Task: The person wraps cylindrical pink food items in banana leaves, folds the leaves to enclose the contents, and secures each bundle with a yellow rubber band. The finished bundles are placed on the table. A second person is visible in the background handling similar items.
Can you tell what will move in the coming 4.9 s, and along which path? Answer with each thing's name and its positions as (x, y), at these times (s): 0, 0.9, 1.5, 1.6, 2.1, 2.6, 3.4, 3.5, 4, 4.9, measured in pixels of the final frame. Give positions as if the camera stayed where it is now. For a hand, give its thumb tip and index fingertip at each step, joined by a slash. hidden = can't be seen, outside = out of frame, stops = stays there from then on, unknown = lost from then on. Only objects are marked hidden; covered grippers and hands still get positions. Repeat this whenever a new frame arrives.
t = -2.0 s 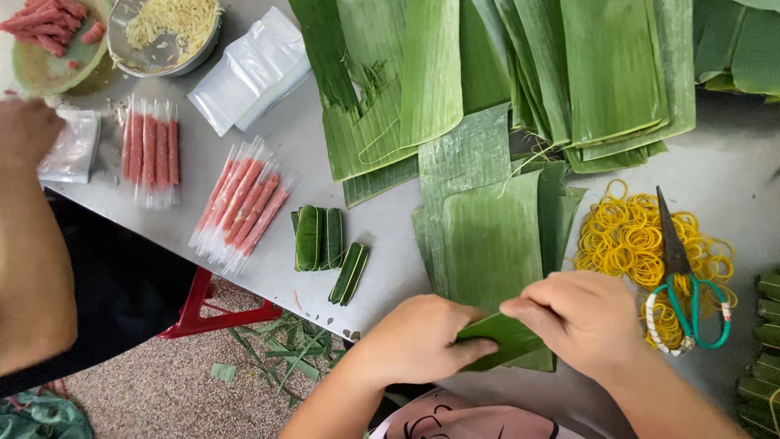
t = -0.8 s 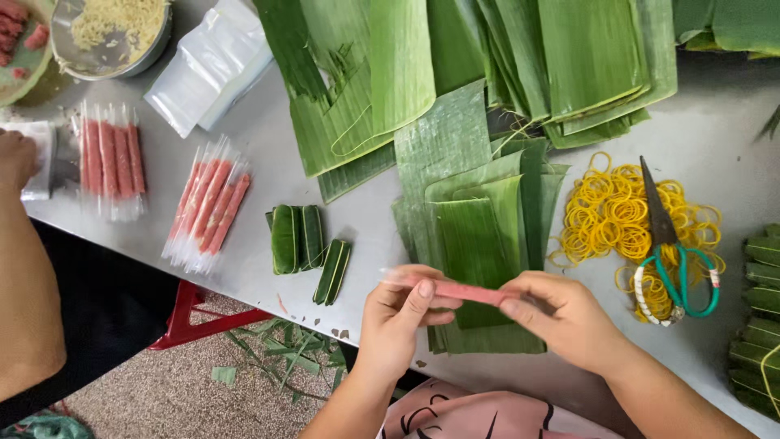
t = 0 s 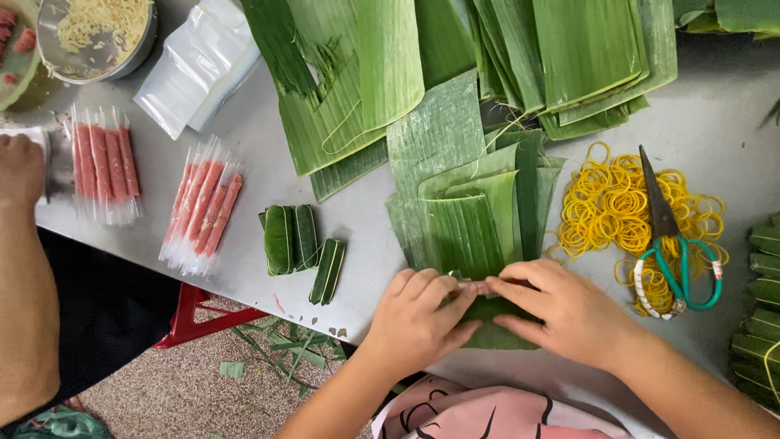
folded banana leaf piece: (469, 256) (470, 230) (462, 243) (468, 274) (471, 273) hidden hidden hidden hidden hidden
green banana leaf wrapper: (463, 178) (463, 178) (478, 265) (476, 244) (470, 241) (473, 245) (469, 207) (472, 227) (460, 280) (502, 352)
left hand: (471, 317)/(473, 288) (458, 262)/(453, 244) (480, 357)/(478, 330) (476, 352)/(475, 328) (463, 269)/(466, 247) (463, 270)/(458, 251) (468, 230)/(456, 188) (473, 240)/(453, 198) (489, 273)/(469, 251) (502, 354)/(513, 277)
right hand: (504, 314)/(495, 282) (490, 258)/(481, 229) (488, 267)/(478, 233) (496, 299)/(485, 263) (493, 300)/(487, 270) (482, 276)/(479, 253) (482, 232)/(480, 192) (493, 242)/(485, 199) (494, 301)/(484, 254) (502, 368)/(489, 320)

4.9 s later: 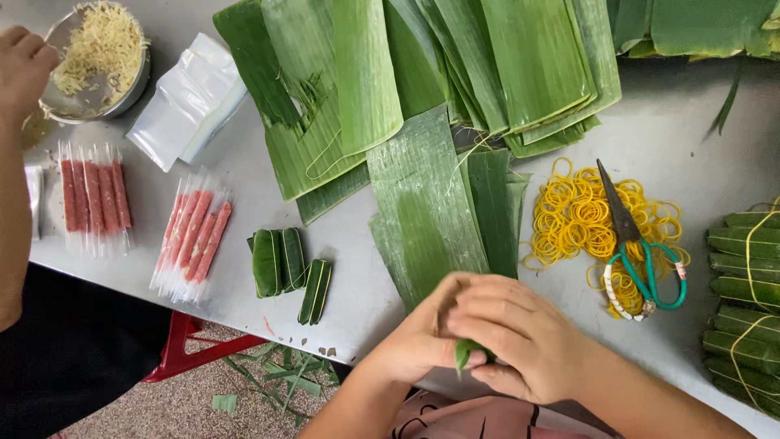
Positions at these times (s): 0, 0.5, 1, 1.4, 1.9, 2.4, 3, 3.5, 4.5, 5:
green banana leaf wrapper: (468, 351) (462, 349) (487, 334) (489, 334) (461, 322) (466, 317) (449, 332) (442, 282) (441, 294) (383, 348)
yellow rubber band: hidden hidden hidden hidden hidden hidden (485, 290) (437, 289) (440, 306) (391, 347)
left hand: (474, 357)/(484, 284) (452, 350)/(485, 305) (479, 369)/(486, 294) (492, 380)/(465, 290) (477, 375)/(437, 267) (471, 377)/(453, 267) (441, 397)/(462, 269) (449, 336)/(425, 242) (476, 340)/(412, 248) (389, 397)/(367, 278)
right hand: (474, 370)/(457, 323) (457, 364)/(448, 329) (501, 306)/(479, 299) (517, 286)/(505, 270) (567, 234)/(573, 227) (570, 236)/(580, 222) (498, 301)/(497, 290) (471, 339)/(481, 337) (478, 343)/(452, 297) (408, 275)/(407, 286)

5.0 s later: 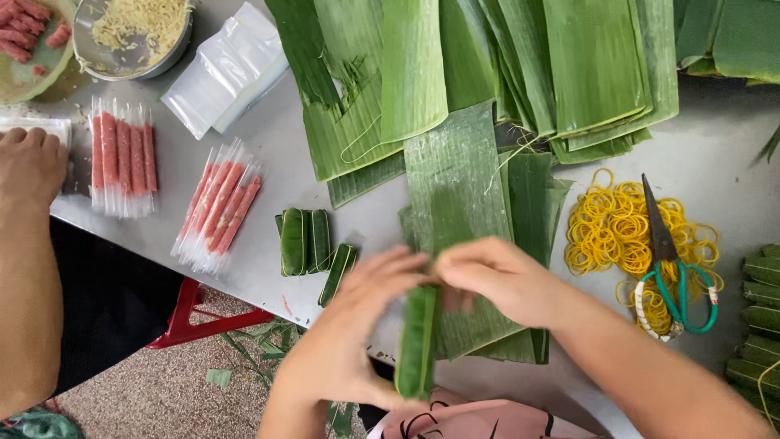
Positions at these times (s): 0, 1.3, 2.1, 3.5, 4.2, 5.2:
green banana leaf wrapper: (418, 340) (332, 242) stops
yellow rubber band: (427, 340) (334, 243) stops
long light green banana leaf strip: (413, 68) (389, 174) (178, 289) (374, 259) hidden hidden
torn banana leaf: (342, 104) (342, 104) (342, 104) (319, 148) (153, 286) (464, 289)
left hand: (418, 389)/(412, 268) (385, 223)/(399, 212) (246, 263)/(245, 250) (320, 195)/(335, 178) (246, 304)/(229, 271) (455, 279)/(466, 256)
right hand: (447, 271)/(441, 282) (459, 256)/(445, 252) (514, 271)/(518, 290) (415, 174)/(375, 140) (390, 180)/(378, 92) (472, 285)/(486, 209)

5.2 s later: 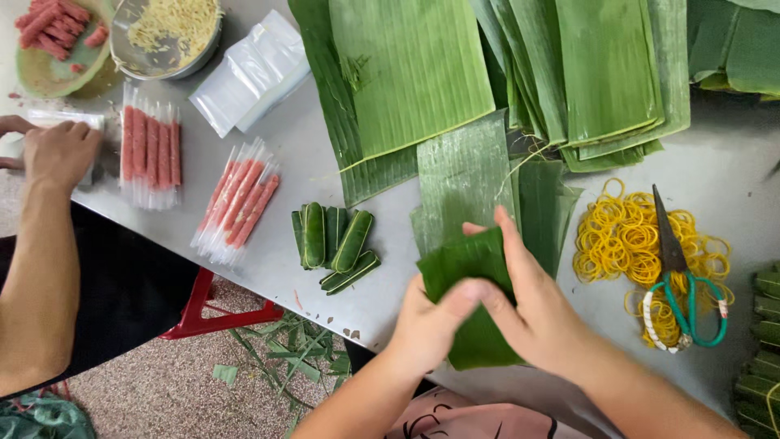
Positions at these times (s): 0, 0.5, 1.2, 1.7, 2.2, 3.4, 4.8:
torn banana leaf: (475, 293) (504, 341) (470, 245) (471, 247) (476, 250) (466, 246) (467, 284)
pink meat roll in plastic: hidden hidden (235, 186) (314, 209) (472, 280) hidden hidden
left hand: (467, 281)/(478, 260) (504, 363)/(495, 346) (241, 202)/(223, 190) (343, 224)/(324, 198) (435, 282)/(436, 294) (473, 287)/(466, 273) (468, 355)/(474, 326)
right hand: (484, 288)/(501, 213) (507, 319)/(530, 311) (480, 302)/(452, 277) (471, 312)/(462, 263) (508, 275)/(520, 288) (492, 285)/(487, 265) (492, 305)/(475, 277)

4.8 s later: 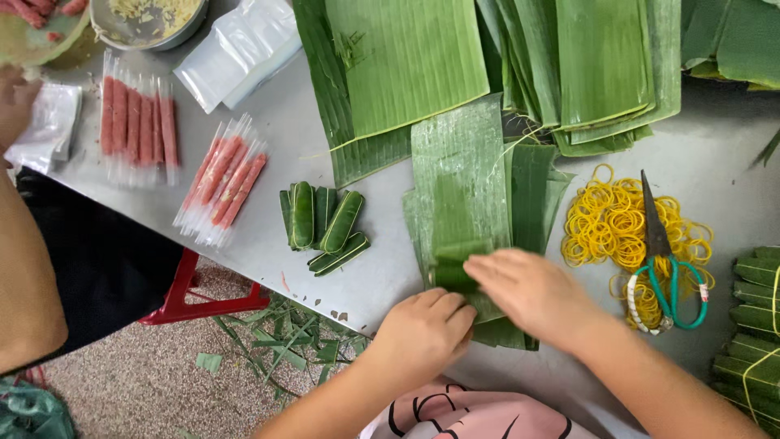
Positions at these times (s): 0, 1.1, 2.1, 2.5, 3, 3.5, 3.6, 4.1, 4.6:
torn banana leaf: (461, 268) (480, 277) hidden hidden hidden hidden hidden hidden hidden
pale waxy banana leaf wrapper: (461, 201) (492, 208) (492, 176) (490, 159) (492, 231) (496, 258) (509, 267) (529, 290) (543, 323)
left hand: (460, 338)/(468, 309) (473, 281)/(471, 263) (479, 215)/(477, 200) (480, 189)/(480, 151) (510, 254)/(493, 198) (507, 291)/(497, 253) (511, 305)/(501, 248) (529, 341)/(521, 258) (513, 324)/(557, 307)
right hand: (485, 289)/(469, 260) (496, 292)/(498, 269) (510, 235)/(499, 201) (504, 197)/(502, 161) (528, 254)/(533, 191) (517, 321)/(518, 268) (512, 337)/(510, 278) (529, 341)/(529, 267) (527, 331)/(523, 307)

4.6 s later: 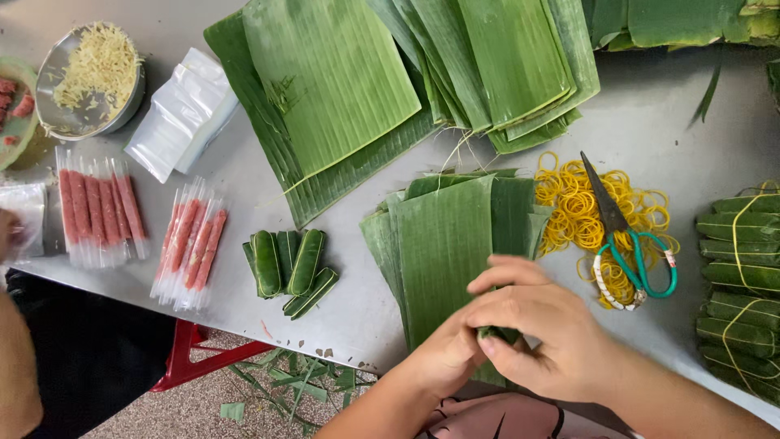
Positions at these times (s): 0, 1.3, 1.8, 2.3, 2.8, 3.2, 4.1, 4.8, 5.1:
pale waxy banana leaf wrapper: (500, 334) (501, 348) (479, 321) (457, 311) (432, 287) (444, 289) (449, 291) (278, 267) (273, 268)
yellow rubber band: hidden hidden hidden (484, 273) (433, 296) (434, 292) (441, 303) hidden hidden
left hand: (471, 340)/(526, 307) (498, 396)/(484, 287) (504, 356)/(454, 274) (466, 376)/(455, 257) (462, 349)/(415, 240) (432, 337)/(449, 251) (473, 347)/(424, 241) (290, 320)/(276, 243) (329, 307)/(305, 255)
right hand: (487, 345)/(477, 323) (495, 317)/(491, 308) (529, 219)/(529, 209) (509, 270)/(511, 260) (475, 352)/(477, 350) (464, 354)/(469, 342) (467, 320)/(446, 288) (380, 206)/(386, 205) (332, 158)/(333, 130)

